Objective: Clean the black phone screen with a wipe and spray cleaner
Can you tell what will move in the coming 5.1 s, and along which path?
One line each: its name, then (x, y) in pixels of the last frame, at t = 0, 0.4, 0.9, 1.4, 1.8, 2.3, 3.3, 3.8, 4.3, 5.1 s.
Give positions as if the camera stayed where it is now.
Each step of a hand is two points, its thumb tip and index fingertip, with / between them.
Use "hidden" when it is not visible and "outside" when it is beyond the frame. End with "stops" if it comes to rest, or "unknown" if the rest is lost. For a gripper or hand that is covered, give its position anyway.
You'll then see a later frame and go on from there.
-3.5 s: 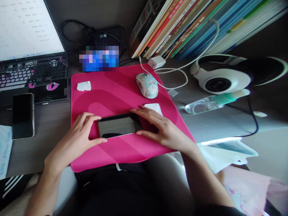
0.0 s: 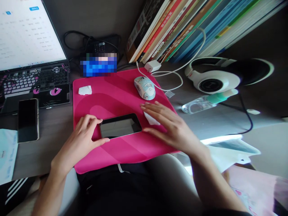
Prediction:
white folded wipe: (152, 118) (150, 112) (133, 125) (135, 123) (136, 126) (135, 125) (132, 121) (131, 118) stops
right hand: (144, 129)/(140, 108) (157, 121)/(146, 111) (128, 147)/(131, 126) (129, 147)/(133, 124) (128, 148)/(134, 126) (128, 148)/(134, 127) (128, 142)/(130, 120) (128, 139)/(129, 117) stops

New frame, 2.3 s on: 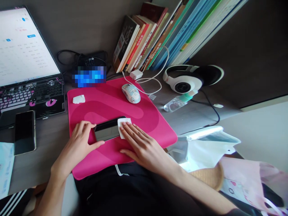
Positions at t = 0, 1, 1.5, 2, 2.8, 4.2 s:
white folded wipe: (124, 127) (122, 124) (121, 121) stops
right hand: (122, 148)/(123, 127) (122, 143)/(119, 123) (121, 141)/(119, 120) stops

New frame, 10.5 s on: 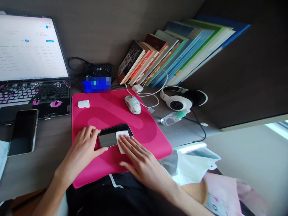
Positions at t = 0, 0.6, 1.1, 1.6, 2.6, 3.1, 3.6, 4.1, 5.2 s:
white folded wipe: (122, 140) (114, 140) (103, 131) (102, 140) (105, 139) (120, 140) (128, 128) (128, 129) (131, 131)
left hand: (106, 146)/(101, 132) (105, 146)/(100, 133) (97, 144)/(99, 133) (95, 144)/(96, 135) (98, 144)/(99, 129) (102, 145)/(100, 130) (103, 146)/(100, 130) (103, 146)/(101, 129) (109, 145)/(102, 130)
right hand: (121, 160)/(119, 139) (110, 163)/(110, 139) (97, 153)/(97, 133) (98, 165)/(97, 143) (101, 160)/(100, 139) (117, 157)/(115, 138) (126, 144)/(126, 126) (126, 144)/(126, 127) (129, 143)/(125, 132)

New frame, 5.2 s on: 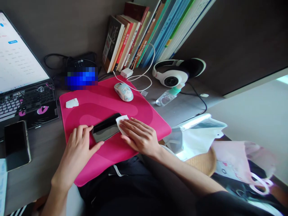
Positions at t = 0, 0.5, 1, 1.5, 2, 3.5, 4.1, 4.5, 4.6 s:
white folded wipe: (122, 123) (118, 119) (119, 121) (116, 125) (113, 120) (99, 131) (103, 137) (121, 124) (117, 119)
right hand: (123, 135)/(116, 125) (120, 135)/(113, 120) (120, 135)/(113, 121) (119, 141)/(111, 125) (114, 140)/(108, 120) (100, 155)/(94, 134) (109, 159)/(99, 141) (125, 139)/(116, 125) (121, 136)/(113, 119)

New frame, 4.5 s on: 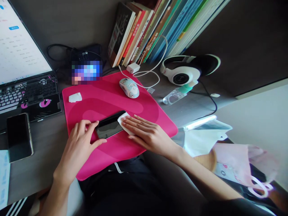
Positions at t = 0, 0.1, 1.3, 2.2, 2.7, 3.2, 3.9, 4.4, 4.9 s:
white folded wipe: (125, 121) (121, 116) (137, 105) stops
clear screen protector: hidden hidden hidden hidden hidden hidden (112, 123) (87, 113) (86, 110)
left hand: (103, 139)/(98, 122) (104, 139)/(98, 122) (102, 139)/(104, 123) (100, 138)/(105, 125) (100, 139)/(107, 124) (99, 138)/(106, 125) (101, 135)/(107, 122) (76, 124)/(75, 114) (107, 136)/(99, 118)
right hand: (129, 136)/(121, 122) (125, 133)/(118, 115) (127, 120)/(117, 111) (122, 125)/(115, 115) (122, 125)/(113, 116) (121, 126)/(113, 116) (121, 128)/(114, 110) (128, 118)/(125, 99) unknown

